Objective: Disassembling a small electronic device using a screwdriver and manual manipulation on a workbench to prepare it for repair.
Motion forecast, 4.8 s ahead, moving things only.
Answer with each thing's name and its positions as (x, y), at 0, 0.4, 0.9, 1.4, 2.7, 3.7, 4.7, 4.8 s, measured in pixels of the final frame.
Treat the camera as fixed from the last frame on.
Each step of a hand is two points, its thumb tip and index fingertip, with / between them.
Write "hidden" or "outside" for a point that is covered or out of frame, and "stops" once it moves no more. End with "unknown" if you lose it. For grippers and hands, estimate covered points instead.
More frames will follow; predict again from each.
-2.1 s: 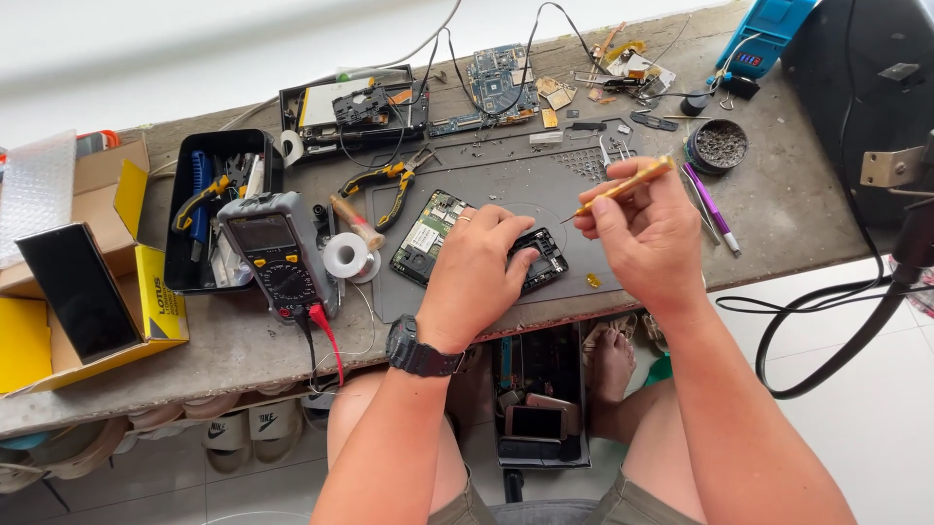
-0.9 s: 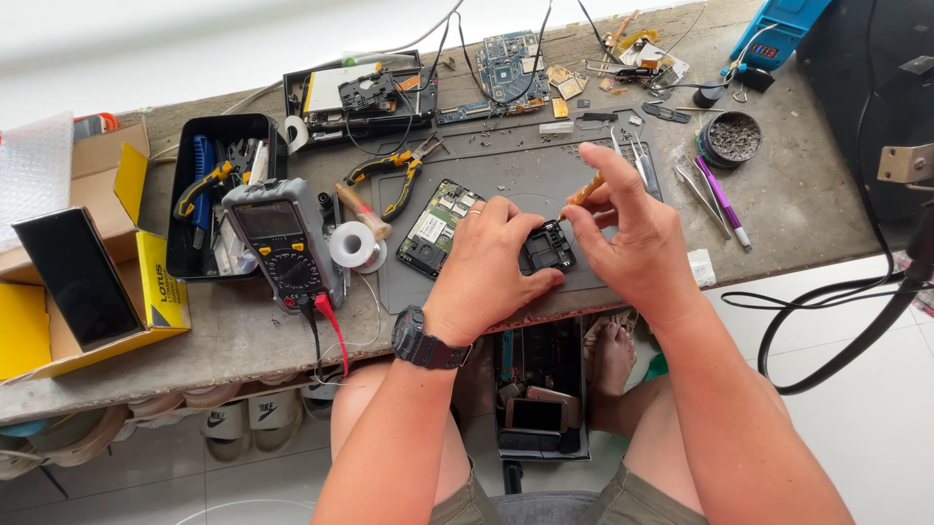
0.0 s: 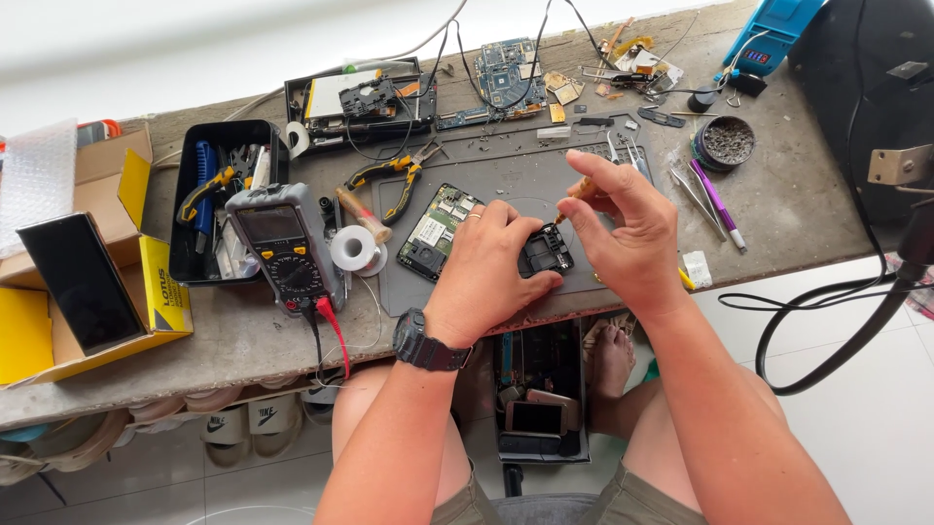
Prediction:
gold precision screwdriver: (578, 194) (578, 195) (585, 194) (583, 192) (563, 229) (555, 236) (581, 195) (581, 198)
left hand: (549, 278)/(539, 228) (550, 279)/(539, 228) (553, 279)/(538, 229) (553, 277)/(539, 229) (548, 280)/(532, 215) (547, 280)/(529, 203) (545, 286)/(535, 209) (544, 286)/(535, 209)
right hand: (568, 198)/(576, 156) (570, 202)/(579, 157) (550, 211)/(561, 195) (559, 219)/(556, 183) (563, 233)/(561, 227) (559, 239)/(575, 233) (592, 194)/(599, 195) (596, 196)/(599, 198)

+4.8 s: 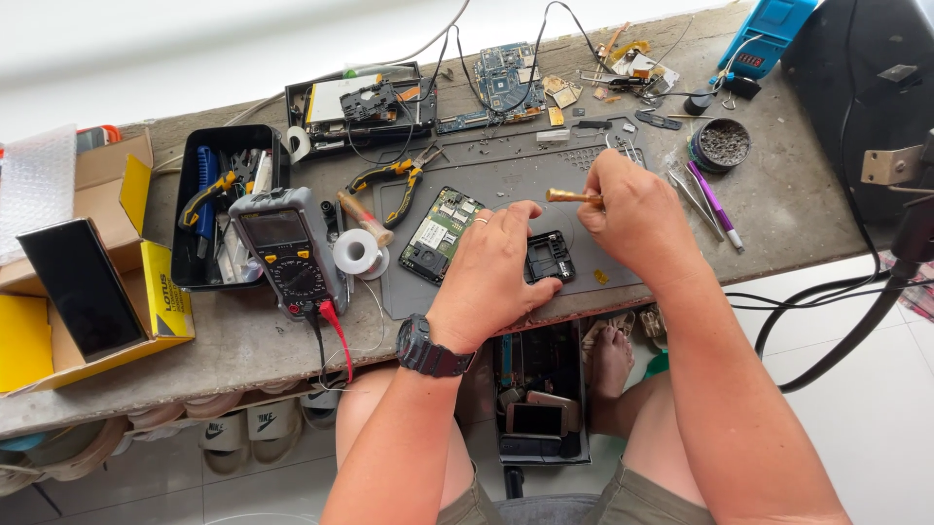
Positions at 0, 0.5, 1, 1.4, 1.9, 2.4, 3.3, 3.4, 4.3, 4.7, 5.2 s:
gold precision screwdriver: (582, 198) (631, 157) (644, 127) (667, 139) (586, 190) (586, 189) (573, 195) stops
left hand: (547, 286)/(538, 209) (550, 286)/(538, 210) (549, 288)/(538, 215) (549, 275)/(538, 204) (549, 275)/(539, 226) (548, 274)/(539, 224) (549, 276)/(540, 225) (548, 276)/(539, 225) (524, 282)/(534, 204) (515, 282)/(531, 207) (515, 281)/(532, 208)
right hand: (597, 196)/(600, 198) (623, 171)/(626, 153) (629, 131)/(629, 117) (655, 156)/(655, 141) (576, 198)/(584, 189) (575, 197)/(582, 187) (564, 196)/(572, 164) (566, 199)/(565, 164) (552, 209)/(562, 184) (559, 223)/(551, 195) (550, 219)/(555, 200)

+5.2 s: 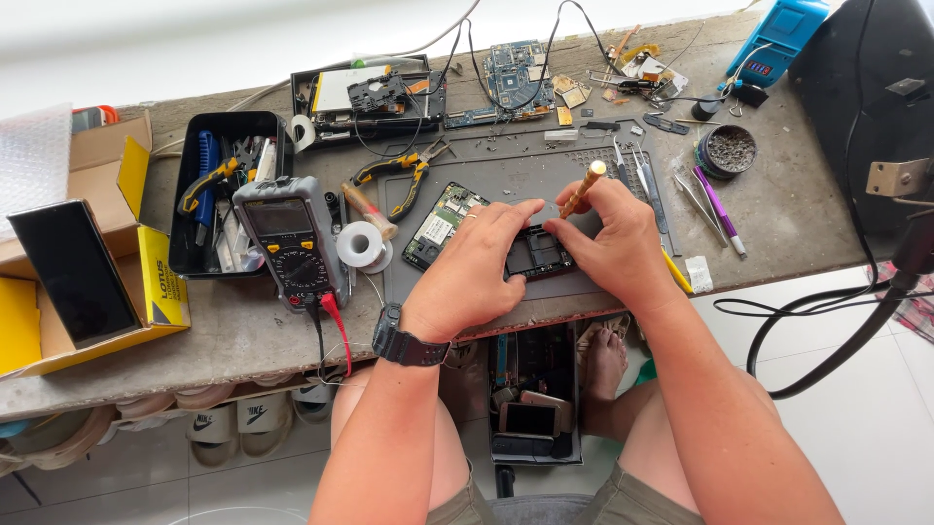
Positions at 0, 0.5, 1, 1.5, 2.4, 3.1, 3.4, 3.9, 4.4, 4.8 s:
gold precision screwdriver: (581, 191) (580, 191) (584, 192) (603, 180) (568, 219) (569, 220) (597, 206) (578, 229) (581, 229) (570, 229)
left hand: (517, 280)/(537, 206) (519, 281)/(537, 208) (517, 280)/(537, 206) (517, 280)/(539, 203) (521, 281)/(547, 171) (528, 287)/(539, 174) (525, 290)/(536, 181) (524, 289)/(543, 186) stops
right hand: (554, 219)/(560, 199) (553, 218)/(559, 194) (557, 221)/(560, 194) (571, 209)/(575, 187) (568, 225)/(574, 224) (578, 230)/(587, 230) (593, 219)/(595, 219) (578, 240)/(577, 239) stops

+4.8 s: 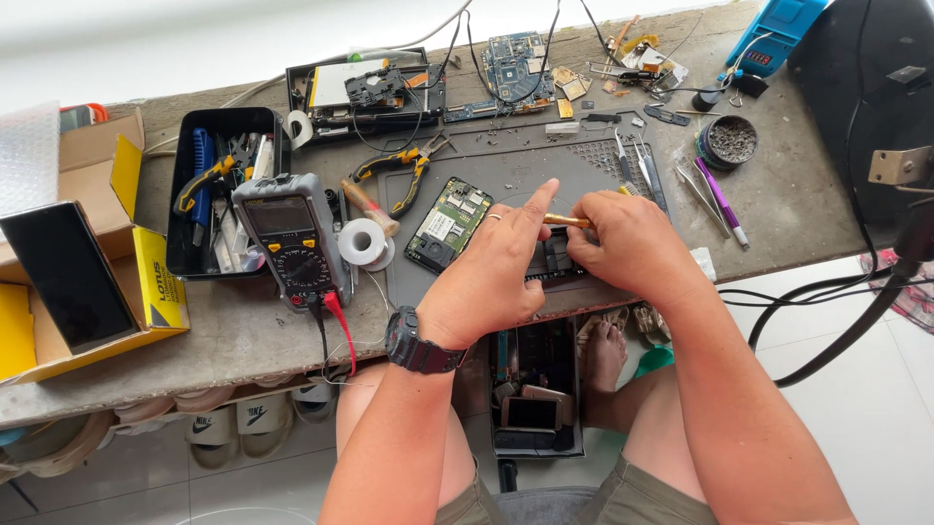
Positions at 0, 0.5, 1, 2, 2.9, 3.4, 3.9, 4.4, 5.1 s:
gold precision screwdriver: (575, 222) (604, 191) (651, 105) (583, 225) stops
black plastic phone frame: (544, 258) (546, 255) (549, 259) (523, 213) (558, 247) (510, 202) (540, 235) (549, 239) (548, 242)
slim metal tweezers: hidden hidden (636, 229) (626, 214) (640, 219) (586, 257) (596, 242) stops
left hand: (527, 287)/(550, 185) (529, 284)/(555, 178) (532, 288)/(558, 192) (542, 234)/(498, 158) (556, 230)/(561, 191) (495, 188)/(495, 161) (531, 222)/(535, 189) (539, 227)/(545, 203) (541, 233)/(549, 209)
right hand: (577, 230)/(585, 231) (606, 204)/(603, 203) (649, 129)/(646, 131) (633, 218)/(635, 215) (620, 214)/(621, 198) (584, 248)/(567, 246) (598, 236)/(579, 220) (594, 241)/(578, 232) (591, 247)/(576, 241)

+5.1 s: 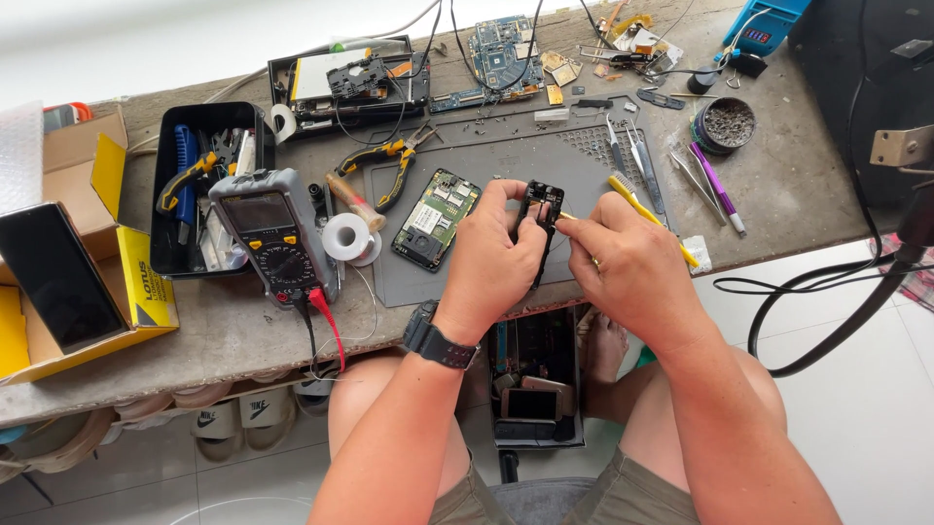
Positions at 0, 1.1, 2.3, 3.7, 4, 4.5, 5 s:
black plastic phone frame: (536, 233) (525, 232) (535, 233) (555, 246) stops
slim metal tweezers: (582, 236) (578, 233) (610, 205) (611, 237) (613, 236) (617, 238) (622, 241)
left hand: (527, 224)/(536, 199) (511, 214)/(525, 186) (530, 210)/(551, 202) (565, 213)/(572, 222) stops
right hand: (580, 237)/(565, 231) (572, 232)/(555, 228) (595, 206)/(592, 206) (585, 219)/(584, 224) stops

